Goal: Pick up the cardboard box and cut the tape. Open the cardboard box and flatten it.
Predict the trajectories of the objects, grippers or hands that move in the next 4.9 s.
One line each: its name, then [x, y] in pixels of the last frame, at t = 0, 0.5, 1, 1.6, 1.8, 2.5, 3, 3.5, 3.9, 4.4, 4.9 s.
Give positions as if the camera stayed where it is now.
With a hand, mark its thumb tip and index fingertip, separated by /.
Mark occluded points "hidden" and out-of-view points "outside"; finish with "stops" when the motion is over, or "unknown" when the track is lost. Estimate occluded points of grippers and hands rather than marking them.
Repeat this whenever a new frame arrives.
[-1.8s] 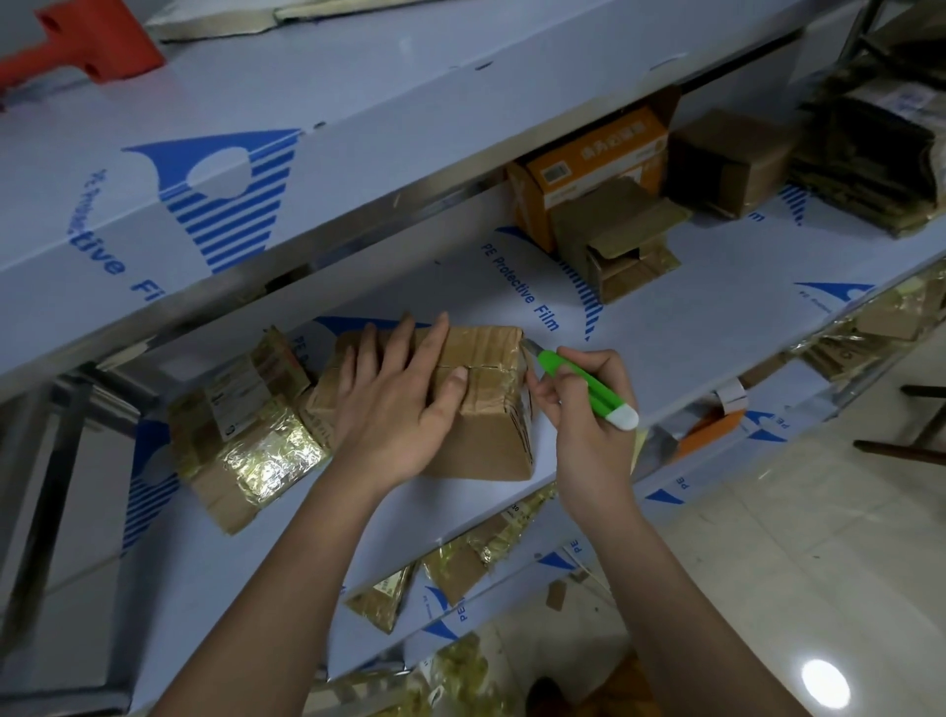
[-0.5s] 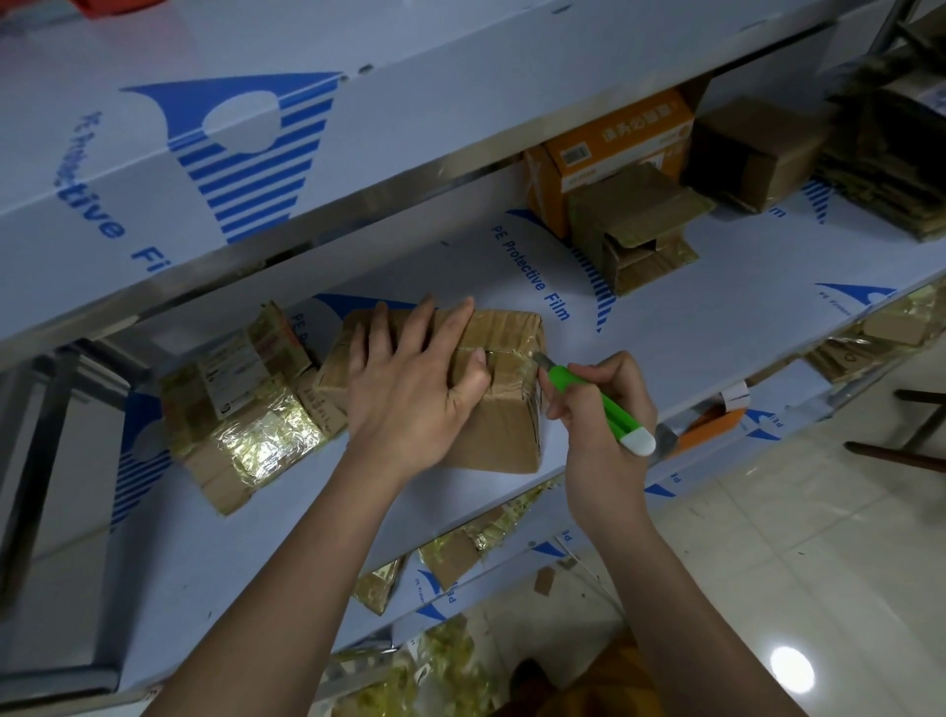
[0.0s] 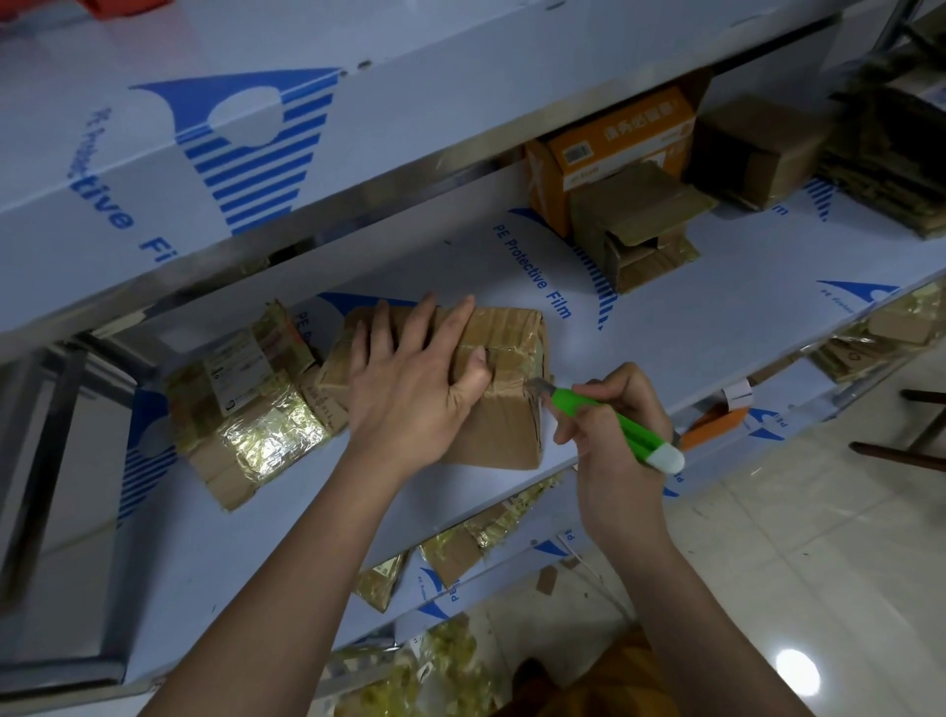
brown cardboard box with 3004 label: [443, 384] [445, 387] [450, 385] [493, 414] [495, 406] [502, 404] [497, 406] [496, 406] [499, 358] [475, 352] [467, 362]
green utility knife: [609, 424] [593, 423] [595, 422] [616, 424] [644, 344] [650, 410] [638, 417] [714, 454] [663, 351] [645, 358] [645, 358]
left hand: [477, 350]/[464, 290] [476, 351]/[462, 294] [493, 327]/[447, 305] [477, 339]/[438, 301] [504, 354]/[461, 346] [557, 405]/[552, 308] [548, 415]/[546, 312] [553, 427]/[544, 306] [575, 401]/[546, 284] [534, 429]/[530, 350] [490, 411]/[495, 355]
right hand: [576, 400]/[580, 406] [564, 408]/[568, 409] [578, 398]/[583, 393] [607, 393]/[611, 386] [625, 321]/[630, 313] [625, 385]/[627, 384] [609, 396]/[610, 404] [669, 416]/[687, 414] [646, 386]/[679, 333] [575, 386]/[579, 336] [520, 409]/[554, 354]

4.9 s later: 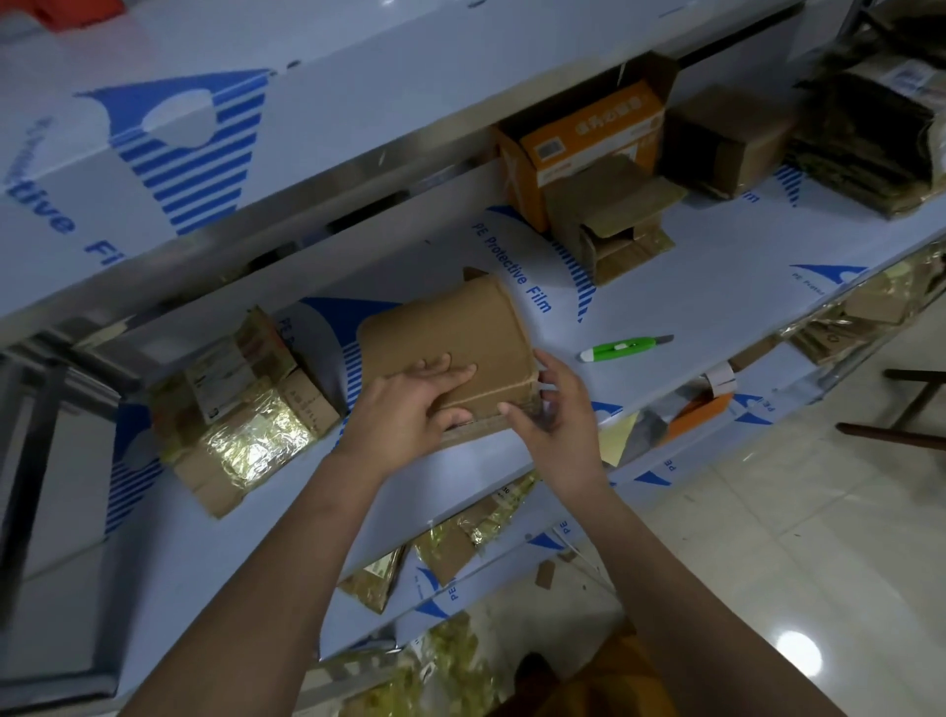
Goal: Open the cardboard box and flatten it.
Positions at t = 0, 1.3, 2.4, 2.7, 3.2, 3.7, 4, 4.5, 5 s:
brown cardboard box with 3004 label: [446, 359] [445, 379] [455, 369] [452, 362] [456, 364] [439, 357] [441, 361] [443, 378] [435, 387]
left hand: [472, 406]/[474, 351] [413, 453]/[426, 401] [407, 401]/[417, 377] [405, 376]/[415, 374] [405, 374]/[414, 372] [405, 400]/[348, 366] [427, 398]/[365, 382] [356, 465]/[357, 411] [377, 387]/[376, 405]
right hand: [501, 402]/[532, 347] [538, 438]/[546, 370] [536, 374]/[530, 362] [514, 367]/[548, 347] [554, 410]/[526, 325] [556, 406]/[498, 328] [560, 412]/[498, 338] [575, 418]/[502, 355] [541, 432]/[502, 392]

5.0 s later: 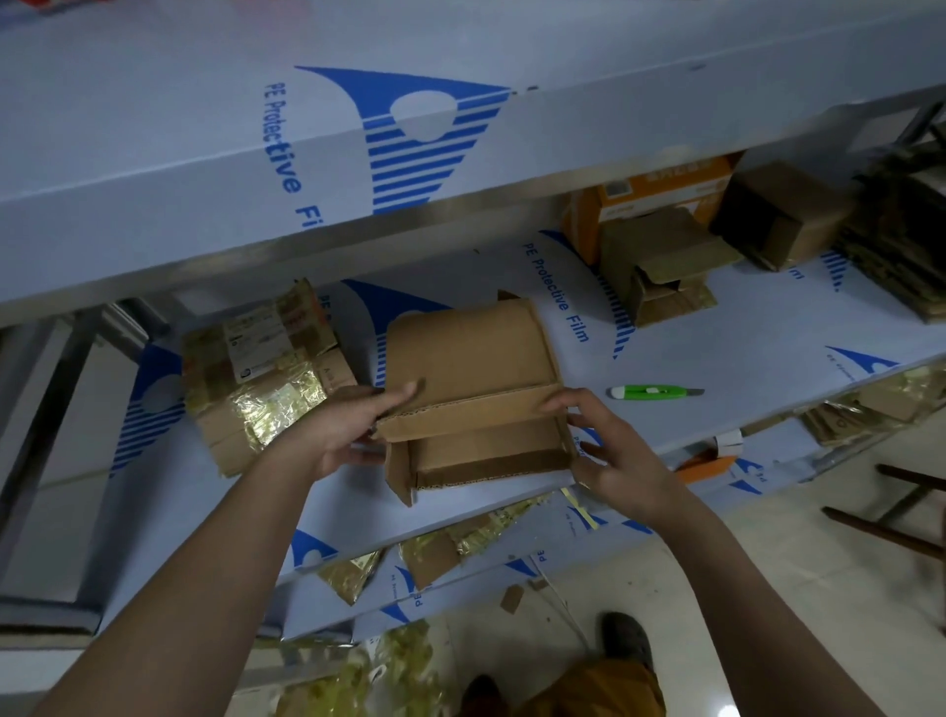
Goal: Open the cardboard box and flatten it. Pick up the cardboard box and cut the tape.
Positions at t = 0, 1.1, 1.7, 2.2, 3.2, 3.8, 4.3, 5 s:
brown cardboard box with 3004 label: [475, 393] [442, 427] [463, 436] [490, 466] [345, 345] [309, 369] [300, 368] [287, 375]
left hand: [418, 381]/[409, 399] [371, 451]/[379, 443] [388, 438]/[383, 412] [419, 412]/[415, 393] [268, 361]/[238, 335] [323, 427]/[298, 383] [330, 434]/[300, 384] [624, 268]/[600, 279]
right hand: [569, 457]/[543, 412] [523, 449]/[523, 432] [521, 426]/[595, 358] [581, 412]/[602, 380] [420, 346]/[458, 326] [377, 416]/[372, 381] [417, 394]/[404, 362] [721, 296]/[749, 252]

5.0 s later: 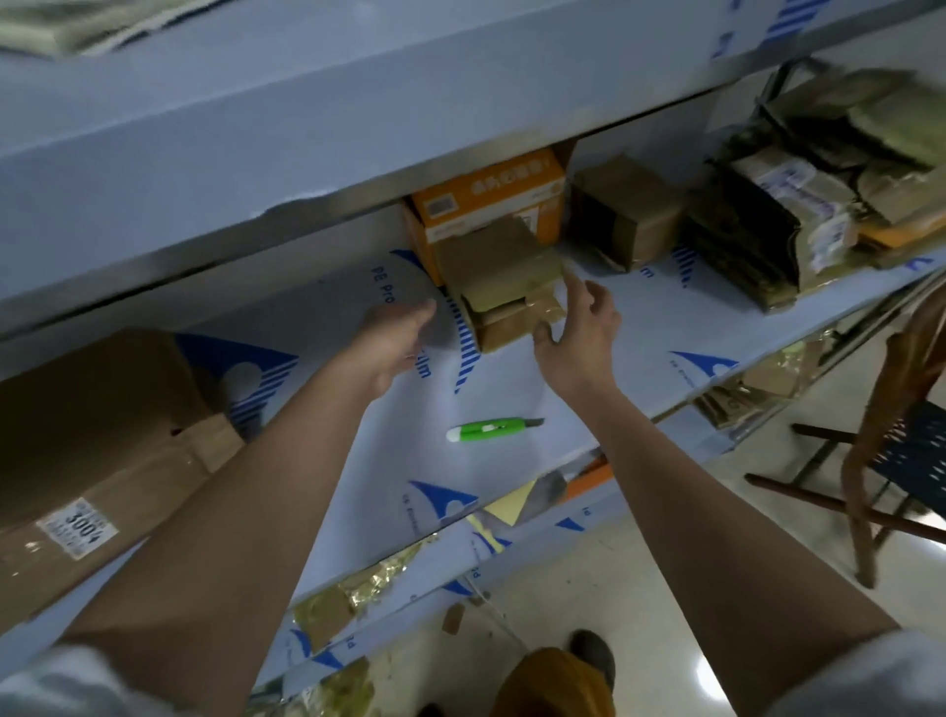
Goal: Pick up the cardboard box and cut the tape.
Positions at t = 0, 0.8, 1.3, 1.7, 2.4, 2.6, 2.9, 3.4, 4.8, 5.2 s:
green utility knife: [492, 429] [492, 429] [492, 429] [492, 429] [492, 429] [492, 429] [489, 429] [392, 390] [283, 429] [308, 466]
small cardboard box with yellow tape: [500, 281] [422, 345] [332, 404] [320, 438] [298, 452] [309, 458] [327, 456] [325, 454] [315, 463] [307, 463]
left hand: [436, 301]/[426, 311] [373, 319]/[378, 330] [240, 364]/[254, 384] [246, 416]/[246, 422] [249, 413]/[249, 414] [288, 447]/[270, 418] [286, 455]/[264, 421] [288, 456]/[263, 420] [265, 463]/[249, 424] [262, 461]/[251, 426]
right hand: [542, 319]/[566, 268] [453, 350]/[467, 317] [371, 436]/[387, 403] [352, 447]/[386, 397] [298, 486]/[315, 440] [307, 501]/[325, 454] [474, 441]/[470, 394] [389, 382]/[394, 386] [268, 431]/[267, 429] [293, 469]/[294, 490]

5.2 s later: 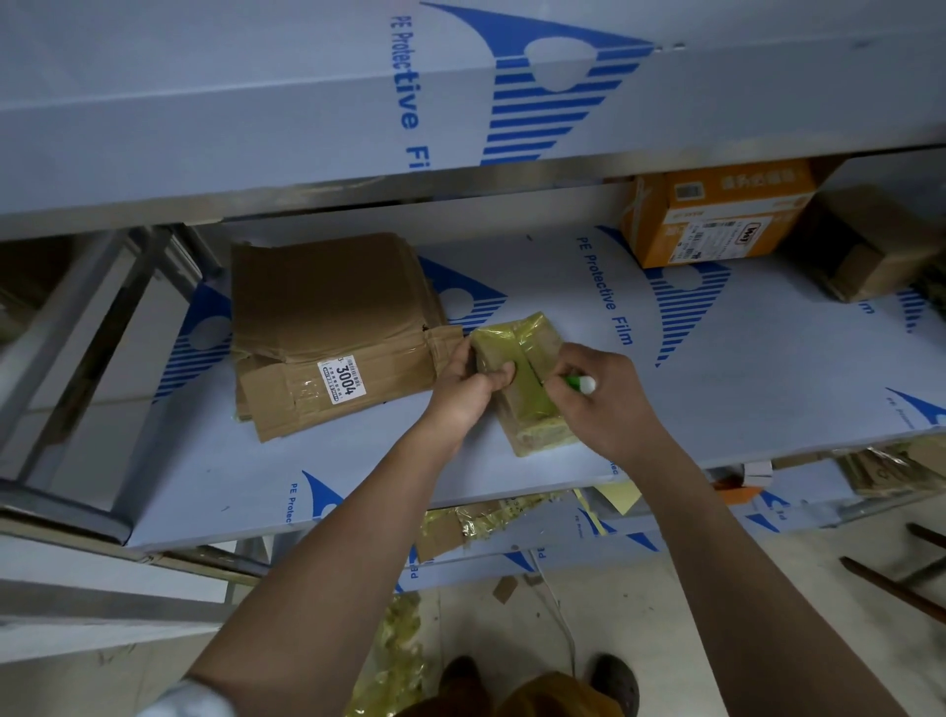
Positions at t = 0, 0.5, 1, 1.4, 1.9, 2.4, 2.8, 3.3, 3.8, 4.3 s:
green utility knife: [573, 380] [652, 418] [673, 395] [665, 416] [652, 415] [651, 414] [644, 442] [687, 458] [673, 403] [674, 431]
small cardboard box with yellow tape: [526, 384] [533, 383] [545, 398] [547, 392] [545, 392] [546, 393] [546, 393] [567, 377] [566, 409] [566, 409]
left hand: [512, 367]/[497, 337] [510, 361]/[494, 340] [532, 393]/[533, 328] [533, 376]/[549, 333] [559, 403]/[550, 332] [553, 411]/[549, 335] [555, 411]/[548, 335] [603, 384]/[552, 317] [568, 390]/[523, 308] [558, 372]/[518, 349]
right hand: [555, 379]/[563, 395] [638, 404]/[627, 403] [664, 378]/[654, 368] [649, 403]/[648, 392] [639, 399]/[637, 391] [630, 399]/[628, 402] [620, 428]/[616, 431] [674, 441]/[674, 435] [661, 387]/[661, 380] [664, 411]/[666, 408]

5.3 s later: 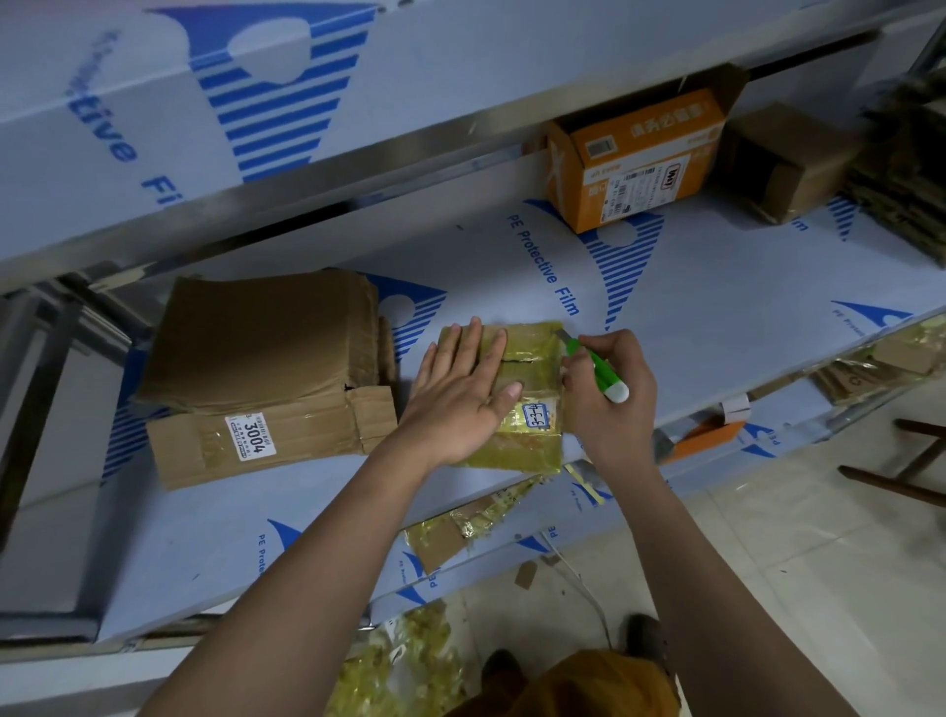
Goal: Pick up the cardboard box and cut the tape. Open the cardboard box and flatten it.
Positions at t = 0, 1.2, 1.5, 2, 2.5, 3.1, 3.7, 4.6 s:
green utility knife: [594, 367] [606, 384] [604, 394] [612, 417] [613, 356] hidden hidden hidden
small cardboard box with yellow tape: [506, 393] [504, 396] [507, 396] [508, 397] [513, 398] [513, 363] [510, 373] [484, 323]
left hand: [515, 379]/[501, 324] [515, 380]/[501, 324] [516, 381]/[501, 325] [517, 382]/[502, 323] [524, 371]/[506, 328] [509, 360]/[454, 314] [496, 365]/[465, 317] [457, 368]/[422, 302]
right hand: [582, 354]/[579, 351] [593, 370]/[585, 371] [591, 381]/[585, 381] [596, 405]/[595, 409] [584, 367]/[607, 334] [529, 336]/[532, 306] [555, 339]/[564, 368] [568, 296]/[546, 340]

